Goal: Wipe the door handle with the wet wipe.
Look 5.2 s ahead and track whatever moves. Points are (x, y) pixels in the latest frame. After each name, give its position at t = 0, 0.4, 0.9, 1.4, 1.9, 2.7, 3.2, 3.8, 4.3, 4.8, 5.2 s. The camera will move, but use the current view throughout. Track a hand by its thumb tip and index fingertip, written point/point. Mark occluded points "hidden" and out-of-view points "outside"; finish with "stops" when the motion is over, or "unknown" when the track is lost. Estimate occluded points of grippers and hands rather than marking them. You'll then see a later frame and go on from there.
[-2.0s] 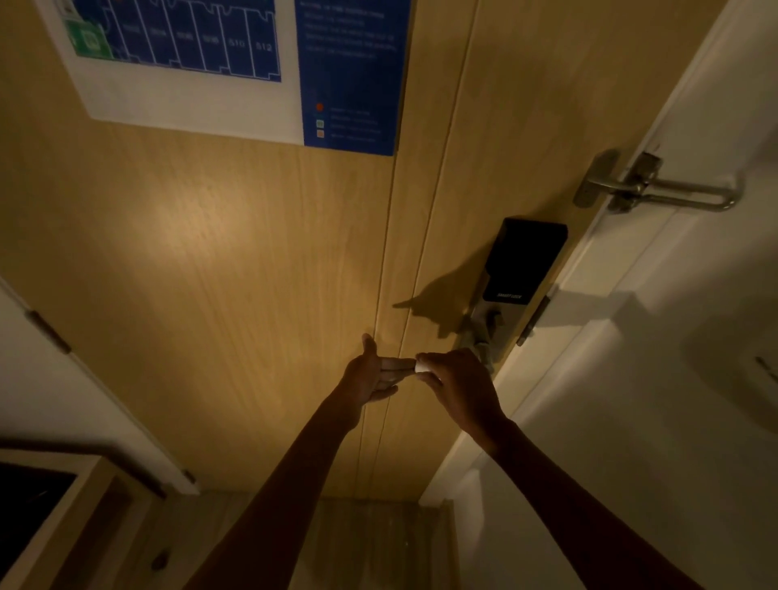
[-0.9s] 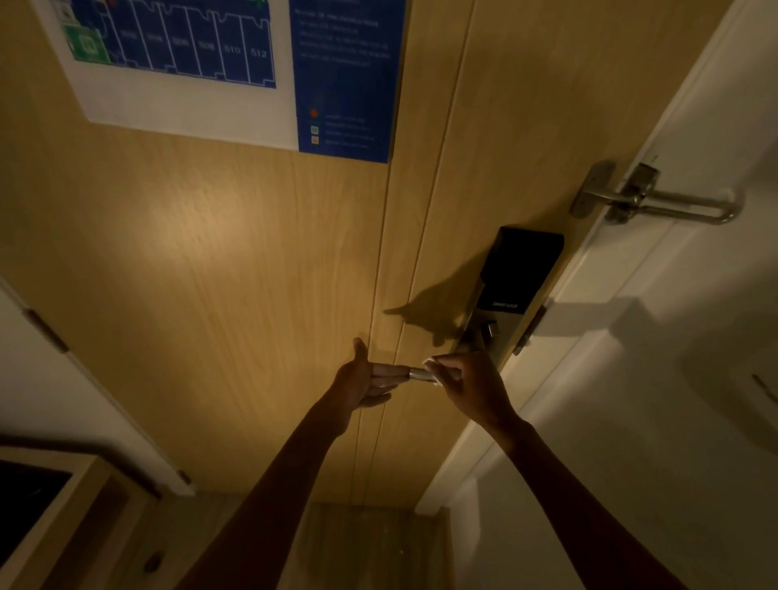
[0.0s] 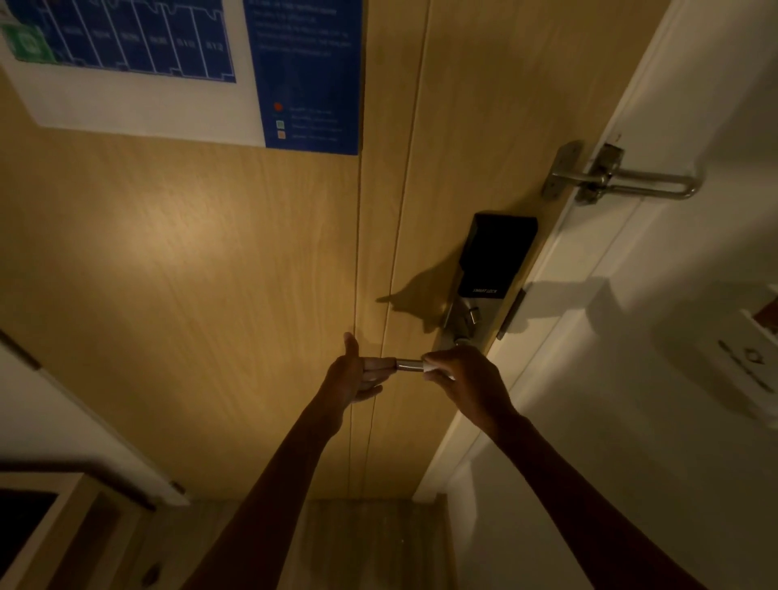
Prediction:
white wet wipe: (430, 366) (434, 366) (417, 367) (461, 374) (456, 358) (442, 369) (423, 371) (394, 370) (423, 369) (405, 368) (400, 369)
left hand: (348, 336)/(394, 364) (351, 333)/(395, 365) (349, 331)/(395, 366) (348, 331)/(396, 367) (348, 334)/(395, 367) (351, 332)/(394, 367) (350, 329)/(395, 366) (349, 328)/(392, 365) (354, 325)/(397, 366) (368, 346)/(395, 367) (372, 354)/(393, 366)
right hand: (425, 372)/(423, 360) (431, 374)/(426, 359) (416, 378)/(416, 359) (466, 349)/(463, 346) (472, 347)/(476, 338) (450, 377)/(448, 353) (433, 375)/(435, 357) (401, 370)/(402, 363) (433, 380)/(426, 361) (413, 380)/(408, 363) (407, 387)/(400, 368)

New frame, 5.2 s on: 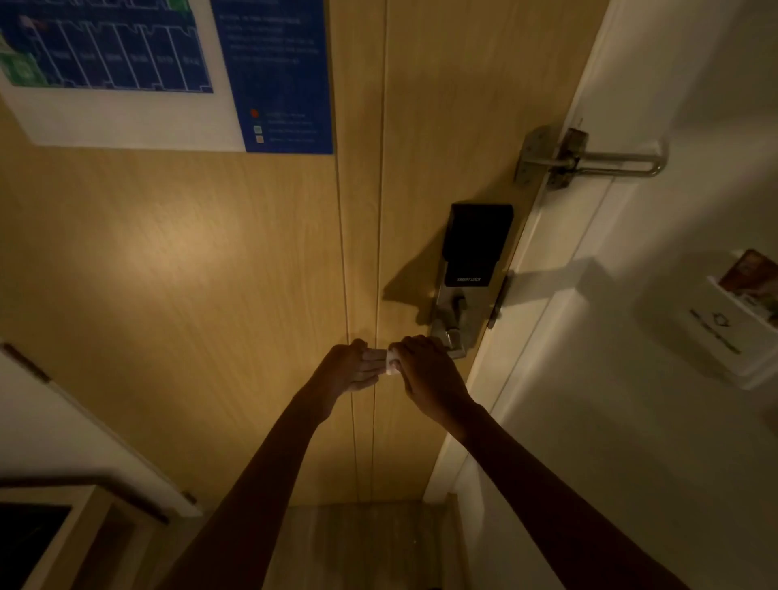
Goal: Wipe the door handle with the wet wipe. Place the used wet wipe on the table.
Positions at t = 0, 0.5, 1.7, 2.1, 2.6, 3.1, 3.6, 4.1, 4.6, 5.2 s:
white wet wipe: (393, 361) (416, 362) (455, 350) (447, 357) (419, 362) (436, 363) (451, 436) (215, 495) outside outside
left hand: (364, 348)/(386, 359) (361, 346)/(387, 358) (367, 344)/(389, 358) (367, 345)/(389, 360) (366, 345)/(389, 360) (364, 351)/(390, 366) (350, 445)/(358, 457) (71, 570)/(78, 552) outside outside
right hand: (401, 379)/(393, 361) (426, 370)/(418, 352) (454, 334)/(462, 352) (449, 358)/(451, 338) (426, 370)/(419, 352) (435, 369)/(434, 357) (454, 431)/(456, 417) (216, 484)/(218, 470) outside outside

